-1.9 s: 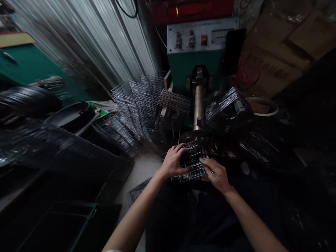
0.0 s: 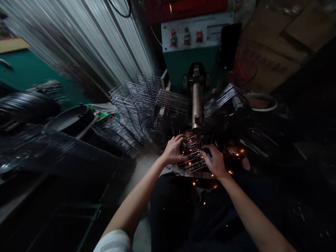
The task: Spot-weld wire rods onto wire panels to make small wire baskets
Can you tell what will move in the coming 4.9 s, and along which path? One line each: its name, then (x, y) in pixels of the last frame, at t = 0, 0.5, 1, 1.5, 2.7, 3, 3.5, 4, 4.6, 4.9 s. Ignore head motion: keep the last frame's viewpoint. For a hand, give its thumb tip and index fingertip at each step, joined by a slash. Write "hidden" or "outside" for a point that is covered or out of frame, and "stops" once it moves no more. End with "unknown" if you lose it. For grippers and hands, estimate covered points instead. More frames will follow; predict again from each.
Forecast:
small wire basket: (192, 152) (191, 148) (191, 146) (188, 145) (212, 167) (218, 161) (217, 157) (217, 157) (214, 154) (212, 153)
bunch of short wire rods: (208, 155) (209, 149) (221, 156) (232, 163) (211, 177) hidden hidden hidden hidden (210, 165)
left hand: (189, 157)/(187, 141) (188, 150)/(189, 136) (188, 147)/(189, 133) (174, 158)/(168, 139) (205, 176)/(199, 157) (207, 174)/(200, 155) (207, 170)/(201, 152) (206, 169)/(199, 153) (205, 162)/(197, 147) (203, 162)/(196, 147)
right hand: (202, 151)/(201, 149) (204, 146)/(204, 145) (203, 143)/(204, 144) (227, 166)/(230, 166) (216, 178)/(210, 176) (212, 172)/(200, 166) (212, 168)/(199, 164) (210, 166)/(199, 163) (207, 159)/(198, 157) (205, 159)/(201, 159)

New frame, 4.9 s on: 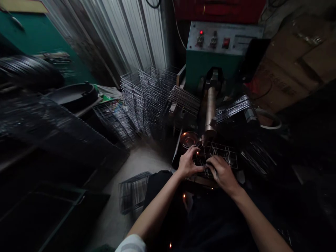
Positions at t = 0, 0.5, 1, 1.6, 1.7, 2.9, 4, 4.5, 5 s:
small wire basket: (216, 160) (216, 155) (211, 153) (209, 147) (208, 148) (205, 171) (219, 161) (218, 160) (215, 156)
bunch of short wire rods: (214, 172) (214, 165) (214, 159) hidden hidden (204, 182) hidden hidden hidden
left hand: (205, 167)/(201, 150) (204, 161)/(201, 146) (203, 156)/(199, 142) (202, 151)/(199, 135) (198, 156)/(195, 135) (188, 180)/(181, 155) (206, 169)/(202, 153) (207, 166)/(201, 151) (205, 161)/(200, 146)
right hand: (209, 164)/(206, 163) (210, 157)/(206, 158) (209, 152)/(208, 152) (208, 147)/(209, 148) (214, 148)/(214, 147) (218, 187)/(211, 185) (212, 169)/(205, 164) (211, 164)/(205, 160) (210, 158)/(208, 157)

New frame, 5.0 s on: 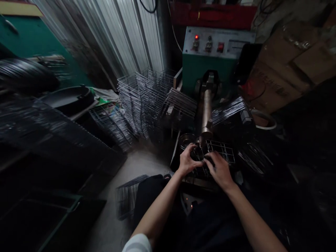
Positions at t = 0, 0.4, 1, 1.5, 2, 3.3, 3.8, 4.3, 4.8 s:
small wire basket: (212, 157) (210, 157) (207, 152) (204, 150) (203, 150) (217, 162) (217, 164) (210, 157) (212, 153)
left hand: (202, 163)/(197, 148) (202, 159)/(196, 146) (201, 152)/(196, 140) (195, 158)/(190, 136) (189, 167)/(183, 150) (204, 172)/(198, 146) (205, 169)/(198, 145) (201, 160)/(196, 139) (203, 157)/(197, 136)
right hand: (207, 160)/(205, 159) (206, 156)/(205, 154) (207, 151)/(205, 151) (209, 151)/(207, 149) (225, 160)/(226, 159) (210, 170)/(201, 165) (210, 166)/(203, 161) (206, 156)/(205, 151) (207, 153)/(206, 147)

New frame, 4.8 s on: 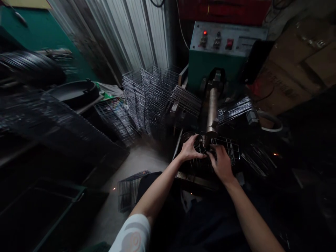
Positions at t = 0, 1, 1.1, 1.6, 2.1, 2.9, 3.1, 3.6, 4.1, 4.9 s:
small wire basket: (215, 153) (214, 150) (214, 151) (208, 150) (209, 149) (207, 148) (207, 148) (207, 148) (207, 148) (209, 149)
bunch of short wire rods: hidden hidden hidden hidden hidden hidden hidden hidden (283, 231) (289, 244)
left hand: (206, 156)/(201, 134) (204, 152)/(199, 131) (204, 153)/(199, 131) (183, 158)/(179, 143) (191, 162)/(184, 148) (194, 157)/(184, 148) (192, 156)/(183, 147) (188, 155)/(180, 148) (188, 155)/(180, 148) (200, 157)/(192, 135)
right hand: (210, 152)/(210, 146) (210, 146)/(211, 140) (209, 147)/(211, 140) (267, 191)/(270, 187) unknown

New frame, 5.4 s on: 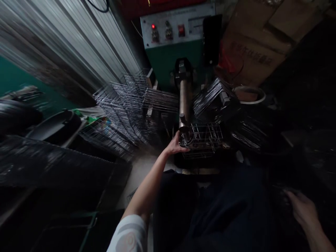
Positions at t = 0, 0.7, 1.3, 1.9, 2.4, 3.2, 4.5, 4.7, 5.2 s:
small wire basket: (201, 138) (198, 154) (193, 154) (191, 151) (188, 144) (188, 143) (197, 156) (197, 155) (194, 149)
bunch of short wire rods: hidden hidden (202, 155) (201, 153) (200, 151) (211, 151) hidden hidden hidden
left hand: (188, 150)/(182, 128) (186, 173)/(177, 151) (180, 175)/(170, 152) (180, 169)/(170, 147) (177, 159)/(167, 140) (176, 163)/(167, 143) (188, 169)/(179, 150) (188, 167)/(179, 149) (188, 159)/(178, 142)

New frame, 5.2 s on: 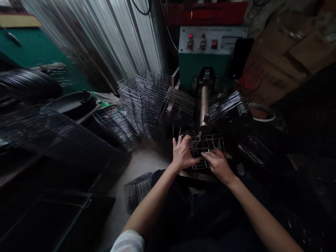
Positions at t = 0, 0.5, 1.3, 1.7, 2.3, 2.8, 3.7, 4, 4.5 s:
small wire basket: (204, 151) (202, 147) (200, 142) (200, 149) (203, 163) (204, 155) (201, 144) (201, 142) (198, 142)
bunch of short wire rods: hidden hidden (226, 151) (228, 157) hidden hidden hidden hidden (233, 157)
left hand: (198, 158)/(193, 140) (199, 149)/(192, 131) (188, 155)/(178, 133) (185, 164)/(182, 144) (199, 170)/(197, 146) (199, 163)/(195, 141) (197, 145)/(193, 126) (195, 144)/(189, 121) (187, 158)/(181, 140)
right hand: (209, 159)/(200, 153) (205, 147)/(205, 147) (225, 149)/(227, 148) (229, 158)/(232, 158) (205, 169)/(202, 167) (210, 163)/(201, 158) (205, 144)/(206, 144) (213, 141)/(211, 141) (234, 158)/(237, 155)

